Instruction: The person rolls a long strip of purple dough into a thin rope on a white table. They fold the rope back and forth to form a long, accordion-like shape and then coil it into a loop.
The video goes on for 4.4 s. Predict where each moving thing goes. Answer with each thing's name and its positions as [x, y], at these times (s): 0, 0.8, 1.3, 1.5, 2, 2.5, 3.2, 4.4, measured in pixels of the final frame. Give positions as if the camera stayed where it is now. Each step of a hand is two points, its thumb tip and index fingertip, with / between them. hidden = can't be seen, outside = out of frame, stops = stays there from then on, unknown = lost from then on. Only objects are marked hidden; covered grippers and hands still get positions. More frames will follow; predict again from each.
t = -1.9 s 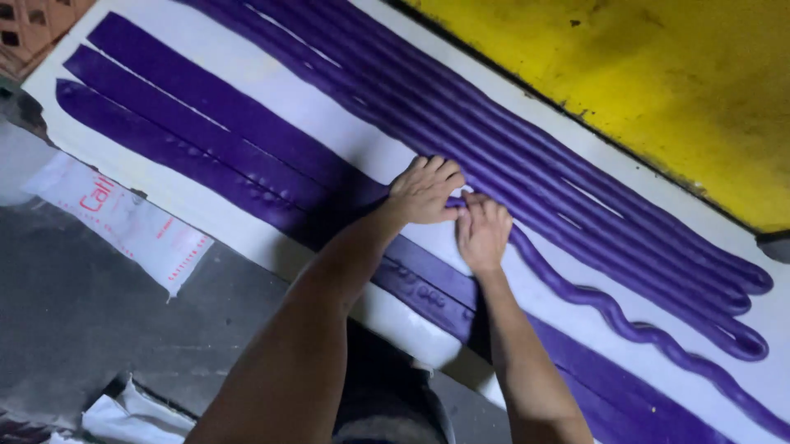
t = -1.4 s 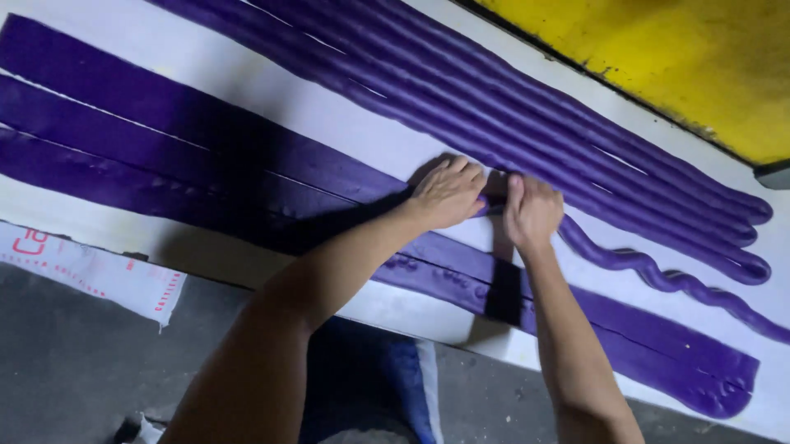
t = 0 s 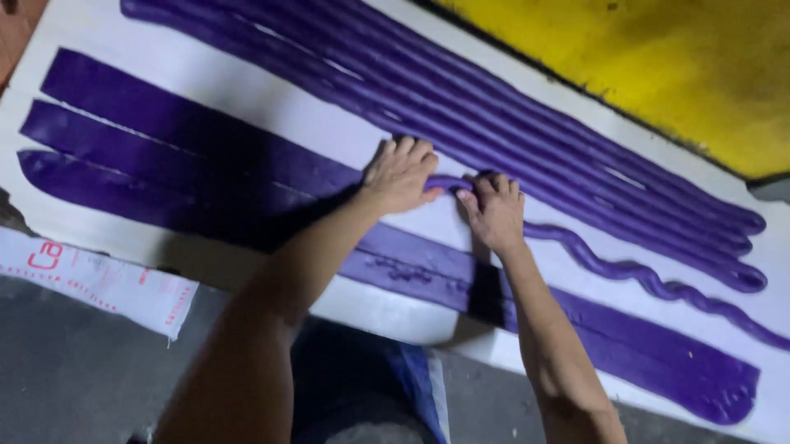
long purple dough rope: [454, 184] [482, 210] [474, 219] [512, 235] [458, 205] [439, 205] [435, 186] [397, 182]
left hand: [441, 193]/[430, 167] [391, 208]/[391, 189] [364, 211]/[357, 192] [389, 174]/[378, 151] [382, 178]/[384, 148] [326, 183]/[329, 161] [301, 163]/[312, 114] [235, 156]/[231, 136]
right hand: [458, 194]/[471, 182] [424, 190]/[425, 178] [378, 219]/[393, 196] [433, 186]/[441, 169] [390, 171]/[399, 143] [371, 170]/[378, 155] [302, 139]/[325, 117] [274, 151]/[283, 137]

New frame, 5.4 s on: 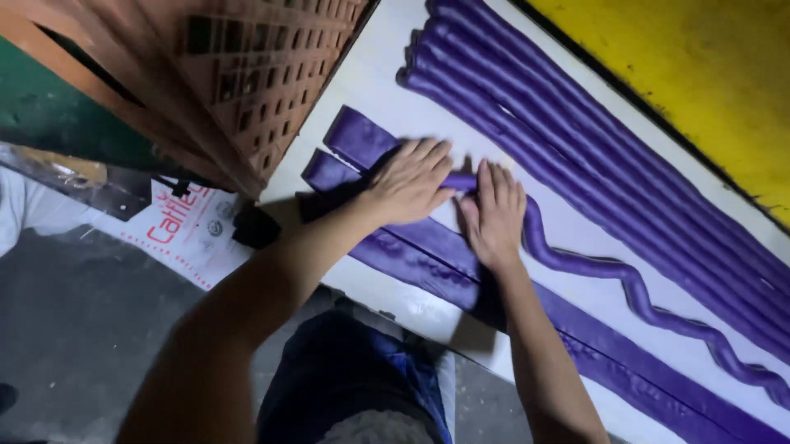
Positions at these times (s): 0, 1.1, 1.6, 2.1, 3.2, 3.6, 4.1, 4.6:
long purple dough rope: [623, 271] [639, 293] [615, 279] [600, 270] [590, 277] [593, 280] [589, 274] [586, 277]
left hand: [451, 195]/[448, 167] [405, 173]/[389, 153] [469, 188]/[479, 154] [457, 174]/[459, 142] [429, 168]/[431, 153] [427, 176]/[427, 158] [416, 187]/[418, 161] [411, 170]/[417, 146]
right hand: [464, 199]/[482, 162] [477, 212]/[498, 187] [485, 169]/[488, 167] [467, 137]/[480, 149] [454, 154]/[456, 160] [447, 167]/[454, 168] [437, 158]/[451, 151] [428, 171]/[450, 145]

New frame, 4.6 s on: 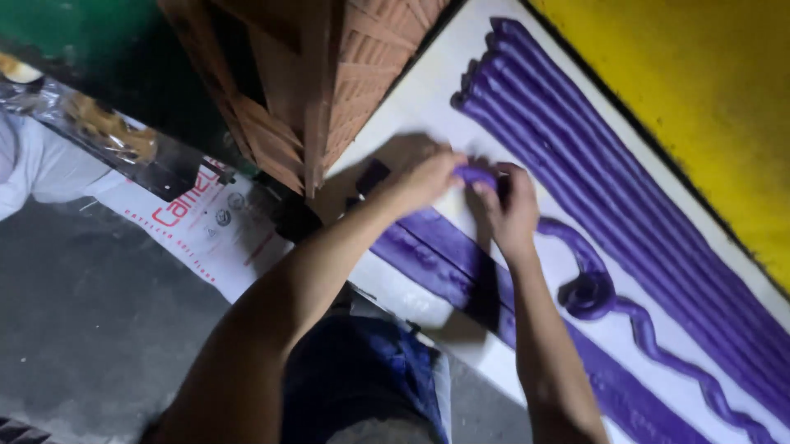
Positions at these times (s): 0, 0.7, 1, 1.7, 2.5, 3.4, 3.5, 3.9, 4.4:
long purple dough rope: [620, 305] [621, 302] [627, 309] [649, 313] [630, 306] [632, 306] [629, 305] [639, 320] [784, 424]
left hand: [460, 182]/[467, 160] [433, 158]/[438, 132] [488, 147]/[490, 109] [540, 150]/[565, 102] [461, 143]/[469, 126] [510, 165]/[523, 163] [509, 166]/[522, 163] [570, 251]/[596, 241] [568, 248]/[579, 244]
right hand: [475, 185]/[499, 164] [443, 137]/[450, 133] [501, 163]/[531, 152] [546, 264]/[548, 244] [498, 190]/[512, 177] [538, 225]/[557, 217] [548, 224]/[565, 213] [662, 319]/[701, 334] outside

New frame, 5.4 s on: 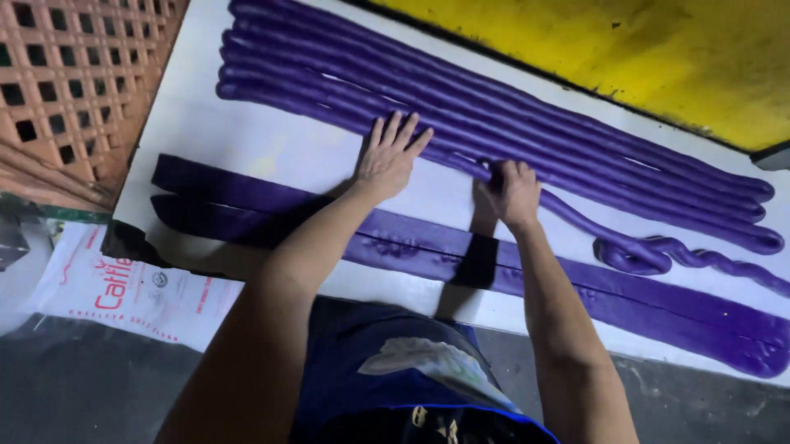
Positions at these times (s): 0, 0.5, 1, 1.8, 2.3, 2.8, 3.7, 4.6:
long purple dough rope: [586, 226] [597, 234] [607, 237] [600, 252] [587, 248] [617, 219] [658, 233] [622, 221]
left hand: [408, 159]/[430, 131] [443, 176]/[458, 153] [487, 187]/[498, 148] [550, 201]/[563, 173] [605, 221]/[636, 195] [612, 220]/[632, 200] [673, 247]/[701, 222] [725, 255]/[741, 232]
right hand: [482, 189]/[500, 171] [514, 211]/[530, 184] [552, 228]/[569, 210] [617, 219]/[622, 210] [661, 266]/[677, 243] outside [698, 261]/[713, 240] outside

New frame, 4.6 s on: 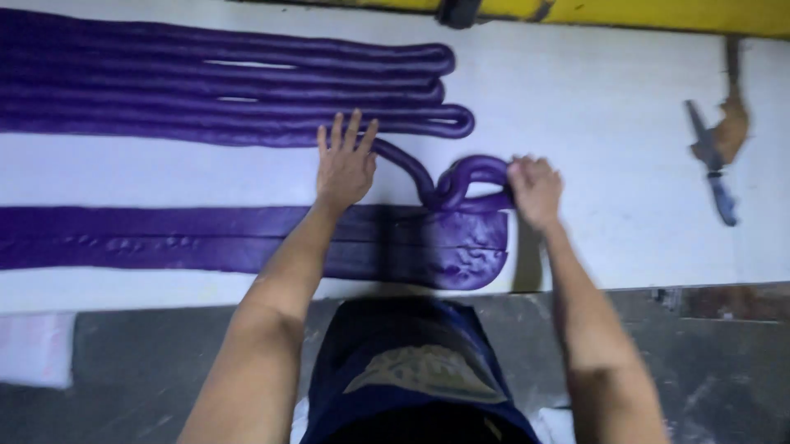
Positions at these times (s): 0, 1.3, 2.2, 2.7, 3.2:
long purple dough rope: [309, 141] [317, 139] [332, 134] [354, 158] [186, 183]
left hand: [372, 154]/[375, 121] [391, 155]/[387, 142] [522, 230]/[507, 206] [379, 265]/[359, 226] outside
right hand: [508, 163]/[512, 160] [448, 164]/[447, 142] [585, 181]/[598, 185] unknown

